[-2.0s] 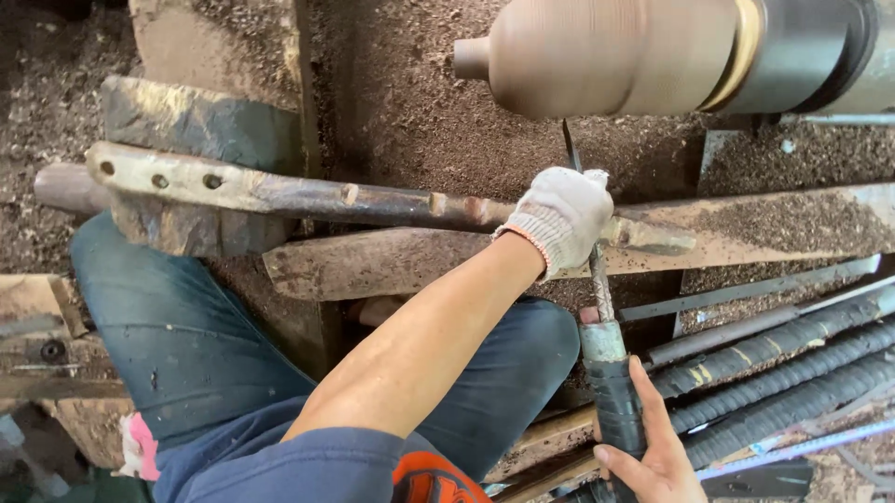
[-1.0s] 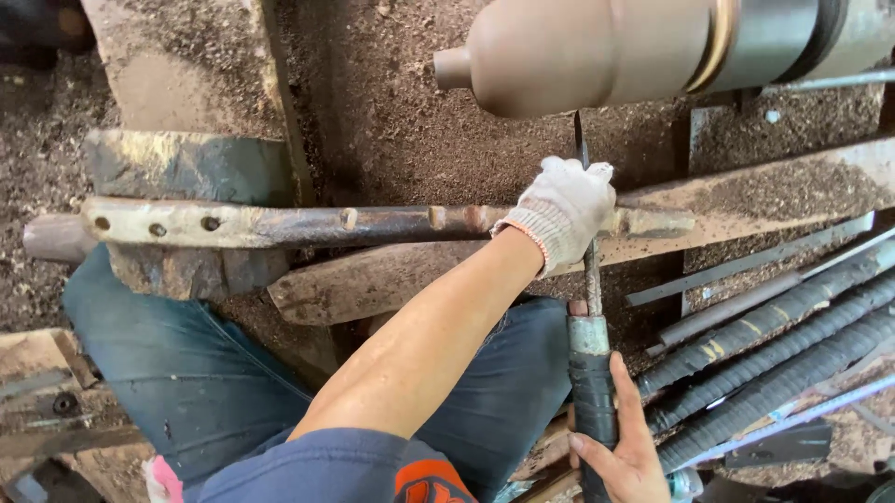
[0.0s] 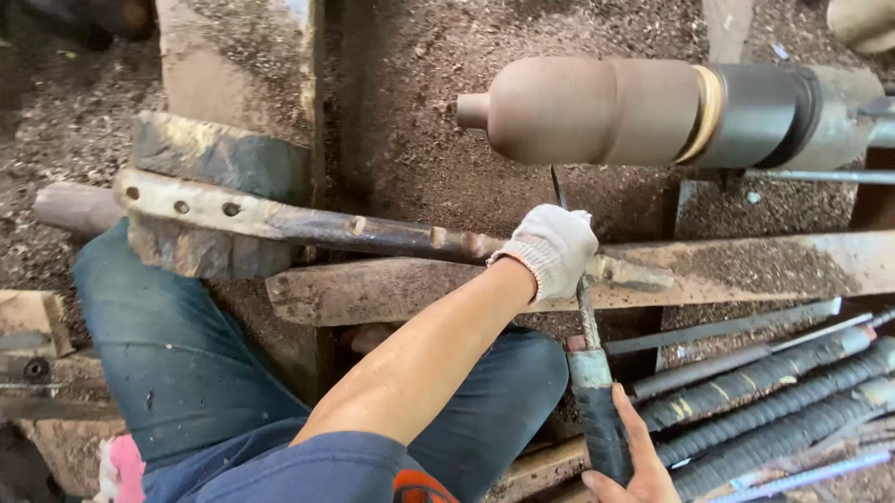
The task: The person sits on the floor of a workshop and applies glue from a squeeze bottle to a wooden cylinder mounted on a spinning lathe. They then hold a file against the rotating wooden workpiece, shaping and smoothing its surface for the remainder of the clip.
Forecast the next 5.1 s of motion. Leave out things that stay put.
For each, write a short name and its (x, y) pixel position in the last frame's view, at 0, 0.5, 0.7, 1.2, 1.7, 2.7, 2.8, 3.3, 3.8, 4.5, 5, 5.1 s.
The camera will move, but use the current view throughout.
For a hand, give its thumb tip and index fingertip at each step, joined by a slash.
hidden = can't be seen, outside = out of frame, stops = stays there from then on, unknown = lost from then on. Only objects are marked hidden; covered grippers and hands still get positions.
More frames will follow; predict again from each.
long turning chisel with black wrapped handle: (592, 344) (580, 351) (568, 354) (582, 364) (584, 362) (572, 370) (571, 369) (584, 366) (592, 362) (572, 362) (603, 360) (609, 361)
left hand: (562, 276)/(566, 256) (582, 264)/(595, 241) (568, 271)/(601, 234) (613, 237)/(601, 224) (600, 236)/(598, 222) (597, 253)/(604, 231) (599, 250)/(604, 232) (576, 259)/(583, 238) (576, 262)/(586, 242) (588, 259)/(603, 230) (580, 260)/(586, 240) (580, 263)/(584, 243)
right hand: (586, 474)/(616, 391) (542, 477)/(592, 399) (529, 482)/(580, 402) (531, 490)/(582, 414) (540, 497)/(583, 421) (515, 502)/(560, 434) (513, 496)/(557, 425) (548, 501)/(577, 420) outside/(587, 418) (518, 492)/(556, 419) outside/(601, 427) outside/(612, 428)

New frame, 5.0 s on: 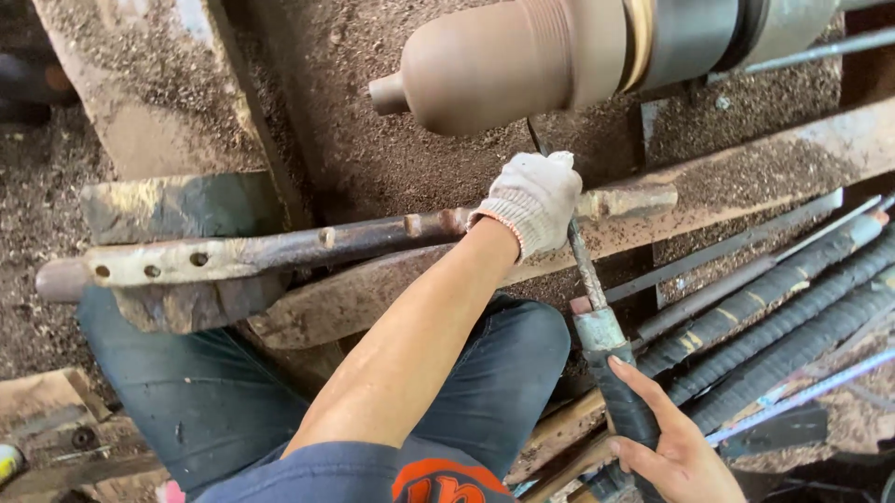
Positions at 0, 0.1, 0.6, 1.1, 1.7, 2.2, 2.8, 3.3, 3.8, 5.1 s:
long turning chisel with black wrapped handle: (598, 307) (604, 307) (594, 311) (578, 312) (585, 309) (602, 309) (640, 283) (619, 300) (584, 314) (610, 318)
left hand: (551, 216)/(552, 195) (552, 219)/(551, 198) (555, 228)/(557, 204) (554, 222)/(565, 198) (552, 223)/(558, 202) (563, 221)/(567, 199) (567, 225)/(560, 207) (571, 228)/(570, 205) (562, 230)/(573, 205) (576, 223)/(579, 193)
right hand: (612, 452)/(613, 371) (626, 451)/(624, 369) (599, 454)/(605, 375) (561, 449)/(582, 377) (578, 446)/(592, 370) (602, 450)/(613, 373) (702, 422)/(685, 340) (644, 442)/(644, 359) (568, 448)/(589, 374) (602, 455)/(609, 374)

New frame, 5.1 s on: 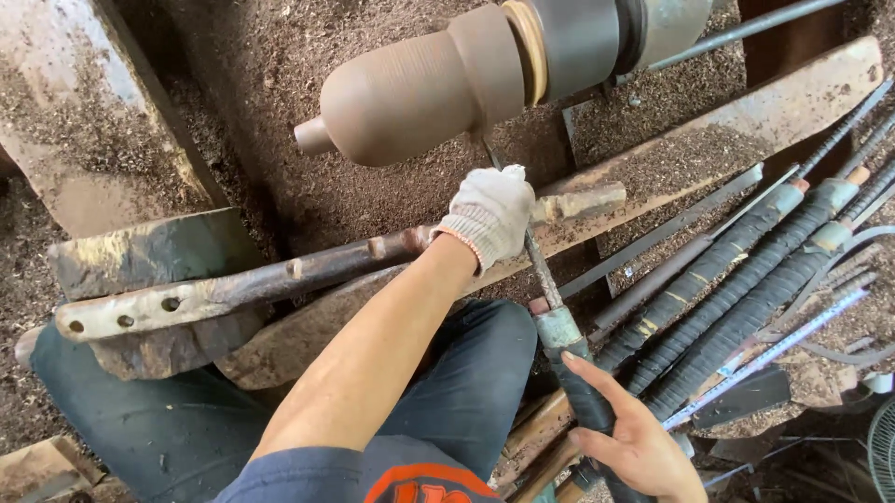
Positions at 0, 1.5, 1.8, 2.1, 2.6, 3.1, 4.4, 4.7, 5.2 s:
left hand: (508, 224)/(506, 195) (504, 218)/(500, 202) (503, 223)/(506, 197) (507, 218)/(513, 185) (510, 208)/(509, 189) (505, 218)/(506, 194) (496, 234)/(499, 212) (502, 229)/(506, 197) (505, 231)/(509, 196)
right hand: (574, 440)/(567, 361) (575, 435)/(565, 363) (559, 440)/(560, 369) (543, 440)/(548, 371) (568, 436)/(564, 367) (574, 434)/(567, 366) (578, 432)/(568, 367) (564, 441)/(563, 376) (553, 441)/(554, 377)

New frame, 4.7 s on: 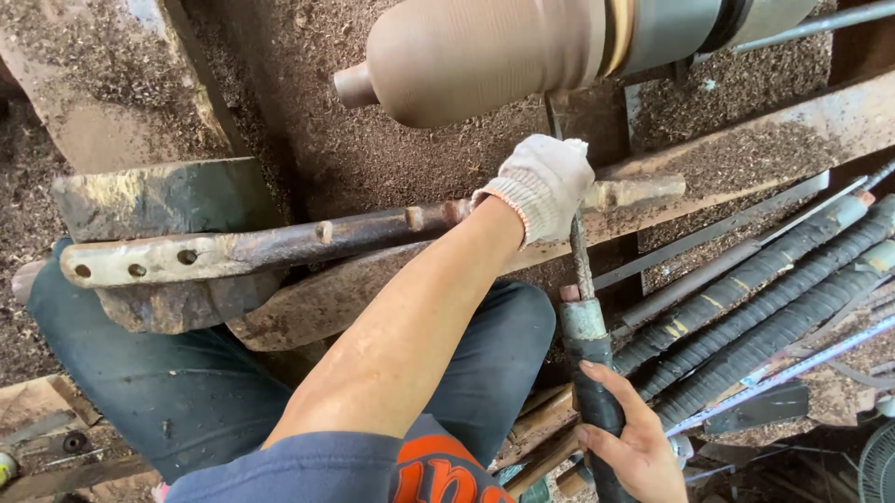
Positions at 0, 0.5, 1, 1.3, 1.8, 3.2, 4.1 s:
left hand: (552, 210)/(562, 177) (555, 213)/(565, 176) (543, 219)/(545, 200) (544, 223)/(551, 196) (545, 215)/(557, 182) (551, 211)/(556, 186) (558, 207)/(564, 179)
right hand: (579, 435)/(586, 371) (568, 433)/(578, 370) (602, 428)/(598, 363) (584, 432)/(589, 371) (576, 428)/(581, 368) (589, 417)/(591, 364) (587, 420)/(589, 368)

